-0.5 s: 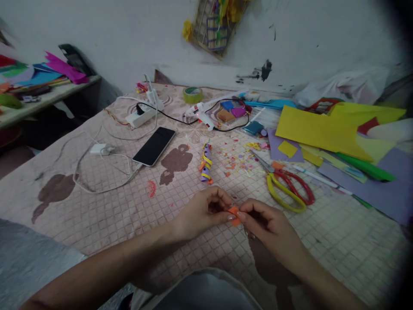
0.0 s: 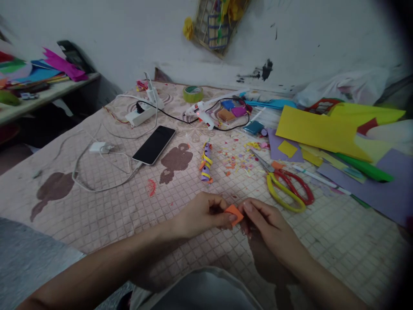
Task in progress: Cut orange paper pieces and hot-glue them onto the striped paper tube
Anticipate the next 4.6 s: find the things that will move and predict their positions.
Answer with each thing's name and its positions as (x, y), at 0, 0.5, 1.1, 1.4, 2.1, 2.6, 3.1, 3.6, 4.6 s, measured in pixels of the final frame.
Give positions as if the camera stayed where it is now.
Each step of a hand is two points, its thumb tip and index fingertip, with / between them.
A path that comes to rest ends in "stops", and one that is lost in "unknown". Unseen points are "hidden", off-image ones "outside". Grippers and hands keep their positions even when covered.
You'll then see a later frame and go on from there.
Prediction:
red and yellow scissors: (279, 178) (279, 178) (279, 178) (279, 178) (280, 177) (294, 176) (272, 194) (280, 206) (244, 234)
small orange paper piece: (234, 214) (233, 211) (234, 214) (235, 212) (245, 204) (239, 194) (243, 207) (227, 172) (217, 164)
left hand: (240, 220)/(235, 222) (240, 218)/(233, 221) (239, 209)/(238, 228) (239, 215)/(240, 230) (253, 199)/(249, 203) (246, 190)/(235, 191) (248, 201)/(243, 190) (230, 170)/(224, 179) (220, 162)/(217, 169)
right hand: (242, 205)/(240, 224) (236, 212)/(237, 221) (238, 210)/(241, 221) (239, 209)/(242, 220) (279, 182)/(286, 181) (293, 179)/(297, 170) (250, 202)/(259, 195) (270, 208)/(257, 212) (259, 225)/(227, 258)

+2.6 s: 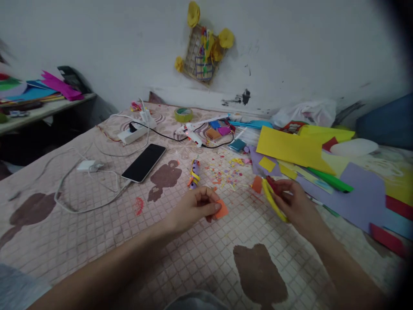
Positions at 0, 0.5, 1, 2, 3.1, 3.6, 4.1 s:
red and yellow scissors: (270, 190) (247, 209) (254, 219) (222, 249) (228, 244) stops
small orange paper piece: (221, 209) (225, 222) (210, 189) (201, 182) (211, 191) stops
left hand: (226, 206)/(218, 206) (229, 216)/(225, 205) (211, 187)/(207, 195) (203, 180)/(202, 186) (214, 194)/(208, 200) stops
right hand: (270, 192)/(274, 184) (231, 216)/(239, 209) (247, 222)/(237, 226) (238, 239)/(209, 275) (239, 236)/(218, 266) (235, 244)/(217, 265) (233, 247)/(215, 279)

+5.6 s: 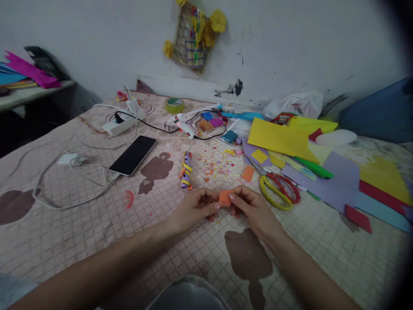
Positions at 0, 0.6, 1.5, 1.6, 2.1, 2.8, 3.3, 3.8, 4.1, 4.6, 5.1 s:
small orange paper piece: (225, 199) (220, 207) (222, 207) (221, 206) (220, 202) (219, 201) (217, 200) (218, 200) (216, 199) (219, 200) (218, 207)
left hand: (223, 205)/(218, 204) (222, 205)/(219, 203) (223, 209)/(220, 209) (222, 207)/(218, 205) (223, 207)/(217, 205) (222, 205)/(214, 205) (220, 204)/(210, 204) (221, 204)/(209, 194) (220, 204)/(210, 195) (223, 205)/(215, 208) (221, 202)/(216, 209)
right hand: (230, 194)/(230, 201) (223, 205)/(225, 201) (226, 208)/(224, 207) (226, 209)/(224, 206) (225, 205)/(226, 206) (224, 203)/(225, 207) (223, 203)/(225, 206) (223, 202)/(227, 199) (221, 202)/(222, 204) (226, 198)/(225, 210) (220, 205)/(223, 215)

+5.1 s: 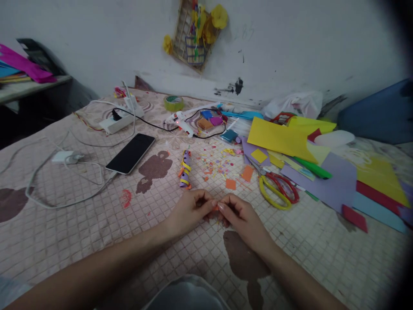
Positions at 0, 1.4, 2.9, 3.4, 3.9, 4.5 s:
small orange paper piece: (217, 207) (216, 197) (217, 202) stops
small orange paper piece: (230, 183) (217, 200) stops
right hand: (220, 205)/(223, 216) (222, 201)/(221, 201) (221, 203)/(221, 208) stops

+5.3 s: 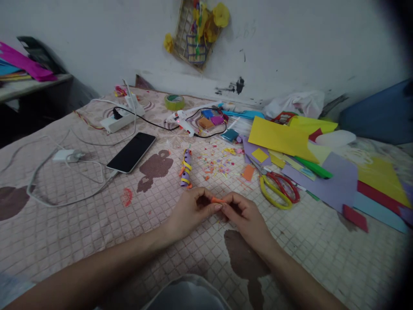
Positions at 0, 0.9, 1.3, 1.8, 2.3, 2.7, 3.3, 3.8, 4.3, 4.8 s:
red and yellow scissors: (270, 183) (270, 183) (270, 183) (270, 183) (270, 183) (270, 183) (270, 183) (268, 180) (290, 172) (265, 192)
small orange paper piece: (217, 201) (217, 200) (213, 208) (211, 208) (217, 208) (215, 201) (221, 208) (218, 206) (227, 195) (240, 207)
small orange paper piece: (219, 201) (219, 199) (227, 194) (224, 202) (224, 200) (219, 194) stops
left hand: (220, 203)/(217, 205) (216, 196)/(216, 210) (213, 196)/(212, 205) (212, 209)/(212, 210) (217, 210)/(213, 213) (217, 205)/(216, 197) (224, 212)/(221, 213) (222, 209)/(214, 212) (232, 200)/(224, 203) (246, 208)/(236, 214)
right hand: (222, 203)/(221, 212) (225, 197)/(223, 207) (233, 195)/(233, 202) (230, 203)/(229, 208) (229, 200)/(226, 203) (233, 195)/(227, 192) (223, 207)/(224, 212) (269, 186)/(279, 181) (272, 184)/(274, 180) (243, 199)/(248, 197)

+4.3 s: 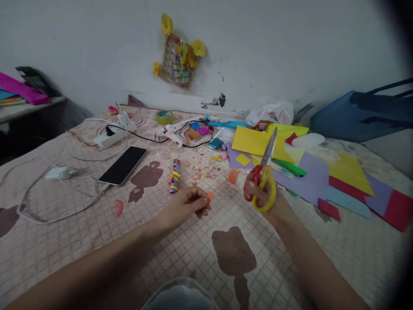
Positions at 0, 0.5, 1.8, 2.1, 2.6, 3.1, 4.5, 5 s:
red and yellow scissors: (263, 172) (243, 191) (236, 195) (237, 193) (239, 193) hidden (216, 214) (216, 214)
small orange paper piece: (210, 196) (222, 206) (214, 207) (214, 204) (210, 197) (197, 179) stops
left hand: (213, 200)/(208, 204) (225, 206)/(219, 213) (218, 205)/(213, 210) (218, 203)/(211, 209) (214, 195)/(208, 202) (199, 176)/(197, 182) stops
right hand: (248, 184)/(251, 181) (223, 198)/(229, 197) (218, 200)/(223, 199) (219, 198)/(222, 198) (220, 197)/(224, 198) unknown

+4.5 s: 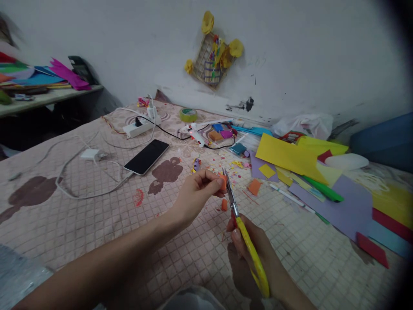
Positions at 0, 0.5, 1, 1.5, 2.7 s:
red and yellow scissors: (240, 226) (241, 225) (241, 225) (241, 225) (268, 214)
small orange paper piece: (222, 183) (223, 183) (223, 181) (221, 181) (237, 219)
left hand: (225, 180)/(222, 186) (225, 181)/(222, 185) (225, 179)/(221, 185) (223, 179)/(219, 183) (244, 218)/(235, 219)
right hand: (227, 231)/(232, 238) (228, 231)/(234, 240) (228, 231)/(233, 240) (227, 230)/(235, 243) (242, 218)/(245, 213)

